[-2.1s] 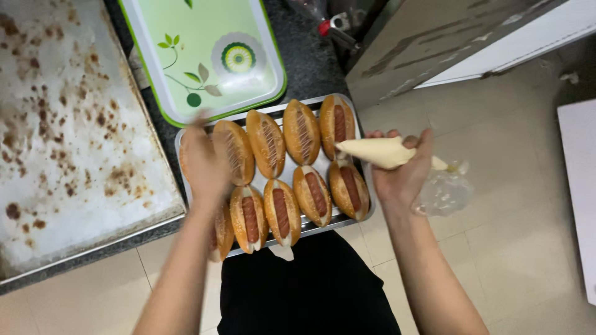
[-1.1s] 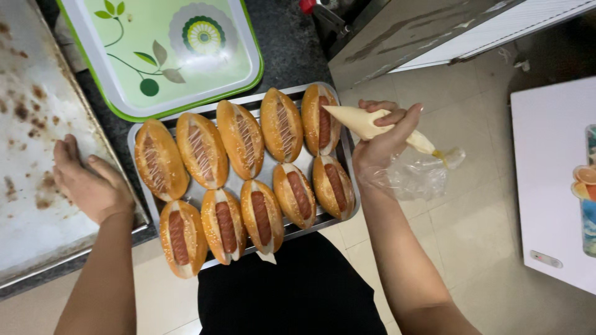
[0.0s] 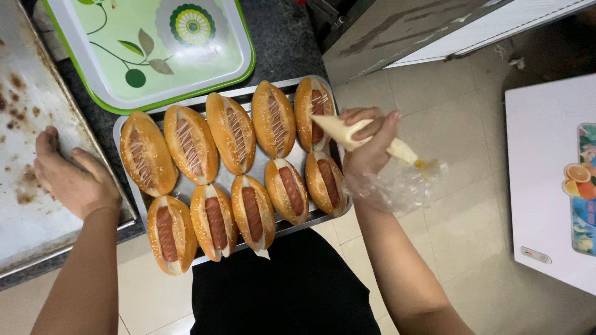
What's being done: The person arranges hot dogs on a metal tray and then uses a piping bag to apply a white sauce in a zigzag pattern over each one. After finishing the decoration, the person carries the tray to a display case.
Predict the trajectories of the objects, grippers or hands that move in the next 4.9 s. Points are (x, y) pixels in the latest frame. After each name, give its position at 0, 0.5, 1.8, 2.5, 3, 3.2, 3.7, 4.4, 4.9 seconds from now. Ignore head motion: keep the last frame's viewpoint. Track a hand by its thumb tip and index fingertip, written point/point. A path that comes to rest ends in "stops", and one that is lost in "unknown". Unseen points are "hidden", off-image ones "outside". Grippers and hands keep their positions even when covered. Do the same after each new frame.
piping bag of white sauce: (365, 138) (366, 146) (374, 158) (358, 176) (258, 227) (216, 235) (217, 238) (206, 261) (219, 256)
left hand: (77, 162)/(47, 135) (77, 161)/(49, 136) (78, 162)/(49, 137) (83, 155)/(52, 132) (99, 142)/(66, 123) (101, 140)/(72, 122) (103, 139)/(73, 119) stops
right hand: (400, 116)/(368, 135) (400, 125)/(367, 145) (403, 141)/(366, 157) (395, 160)/(361, 172) (298, 205)/(266, 228) (246, 209)/(218, 237) (248, 218)/(216, 240) (233, 240)/(205, 262) (244, 242)/(216, 260)

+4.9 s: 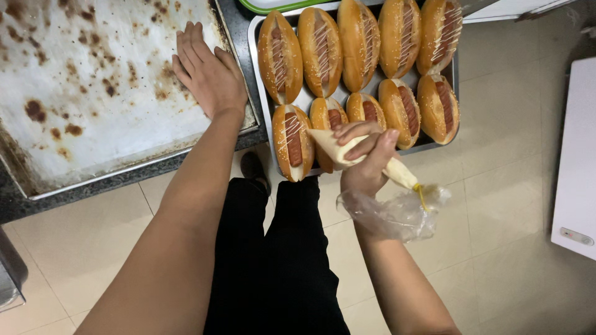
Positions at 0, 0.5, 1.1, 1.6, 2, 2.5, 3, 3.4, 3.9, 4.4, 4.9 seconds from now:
piping bag of white sauce: (359, 154) (351, 171) (352, 180) (362, 174) (401, 144) (401, 131) (390, 148) (391, 158) (387, 175) (394, 182) (409, 178)
right hand: (395, 137)/(351, 161) (383, 152)/(342, 180) (384, 158)/(345, 190) (396, 153)/(356, 179) (451, 130)/(408, 142) (443, 111)/(400, 131) (428, 126)/(386, 153) (428, 136)/(385, 164) (422, 147)/(384, 178) (425, 158)/(386, 188) (439, 157)/(399, 182)

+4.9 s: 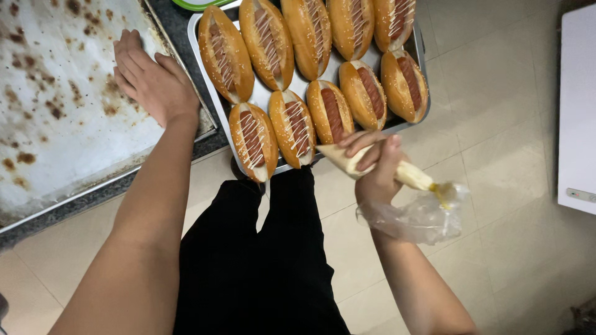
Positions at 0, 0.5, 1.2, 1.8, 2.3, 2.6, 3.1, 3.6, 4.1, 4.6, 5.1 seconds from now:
piping bag of white sauce: (372, 164) (384, 115) (394, 129) (391, 152) (405, 156) (394, 167) (407, 160) (436, 103) (430, 89) (428, 105) (443, 104)
left hand: (160, 56)/(134, 33) (159, 56)/(133, 35) (160, 57)/(132, 35) (159, 58)/(132, 34) (159, 57)/(131, 33) (157, 56)/(131, 32) (157, 56)/(130, 33) (155, 59)/(129, 36) (154, 69)/(128, 40) (153, 77)/(129, 46) (148, 80)/(125, 45)
right hand: (399, 138)/(364, 169) (426, 86)/(386, 116) (430, 103)/(389, 133) (427, 124)/(387, 153) (440, 134)/(397, 158) (431, 145)/(389, 171) (442, 140)/(401, 163) (489, 80)/(441, 102) (471, 53)/(423, 88) (466, 70)/(422, 107) (476, 75)/(433, 111)

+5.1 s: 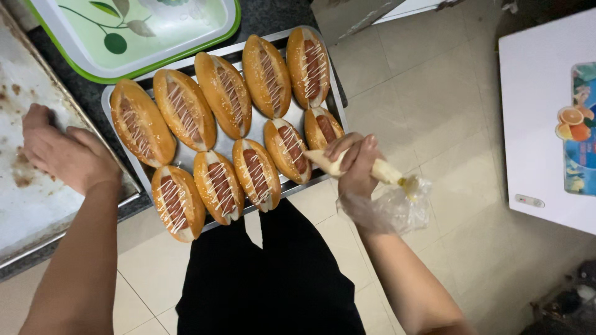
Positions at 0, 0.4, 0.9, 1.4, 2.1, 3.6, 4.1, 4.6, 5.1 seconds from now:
piping bag of white sauce: (352, 165) (356, 166) (359, 169) (386, 132) (391, 129) (397, 155) (396, 172) (403, 178) (367, 194)
left hand: (75, 140)/(44, 111) (72, 142)/(43, 113) (67, 141)/(42, 112) (68, 142)/(38, 114) (68, 138)/(42, 114) (67, 137)/(41, 113) (62, 134)/(43, 115) (66, 130)/(38, 107) (88, 119)/(87, 116)
right hand: (375, 140)/(345, 169) (378, 139)/(350, 172) (373, 139)/(352, 175) (418, 103)/(385, 134) (417, 102)/(384, 135) (415, 128)/(385, 161) (416, 145)/(387, 176) (434, 153)/(400, 174) (386, 176)/(389, 179)

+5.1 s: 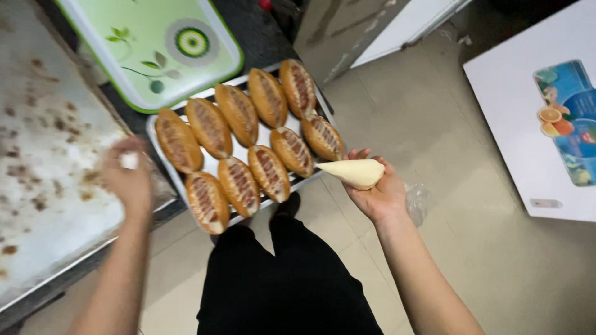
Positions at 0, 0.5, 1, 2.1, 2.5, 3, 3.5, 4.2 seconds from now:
piping bag of white sauce: (363, 174) (294, 173) (265, 140) outside (244, 22) stops
left hand: (139, 143)/(137, 142) (205, 205)/(200, 188) (194, 177)/(189, 172) (147, 211)/(165, 187) (146, 208)/(161, 185) (2, 281)/(35, 237) (82, 250)/(85, 241) (183, 226)/(195, 209)
right hand: (376, 158)/(378, 157) (312, 144)/(308, 144) (276, 102)/(273, 110) outside (182, 163)/(182, 153) (71, 321)/(13, 297) (307, 132)/(305, 126) (314, 103)/(308, 102)

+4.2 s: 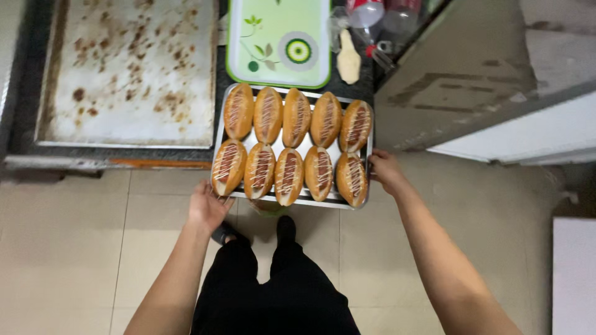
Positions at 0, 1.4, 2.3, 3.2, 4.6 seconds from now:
metal tray of hot dogs: (292, 147) outside outside outside outside
left hand: (204, 179)/(221, 174) outside outside outside outside
right hand: (367, 154)/(363, 150) outside outside outside outside

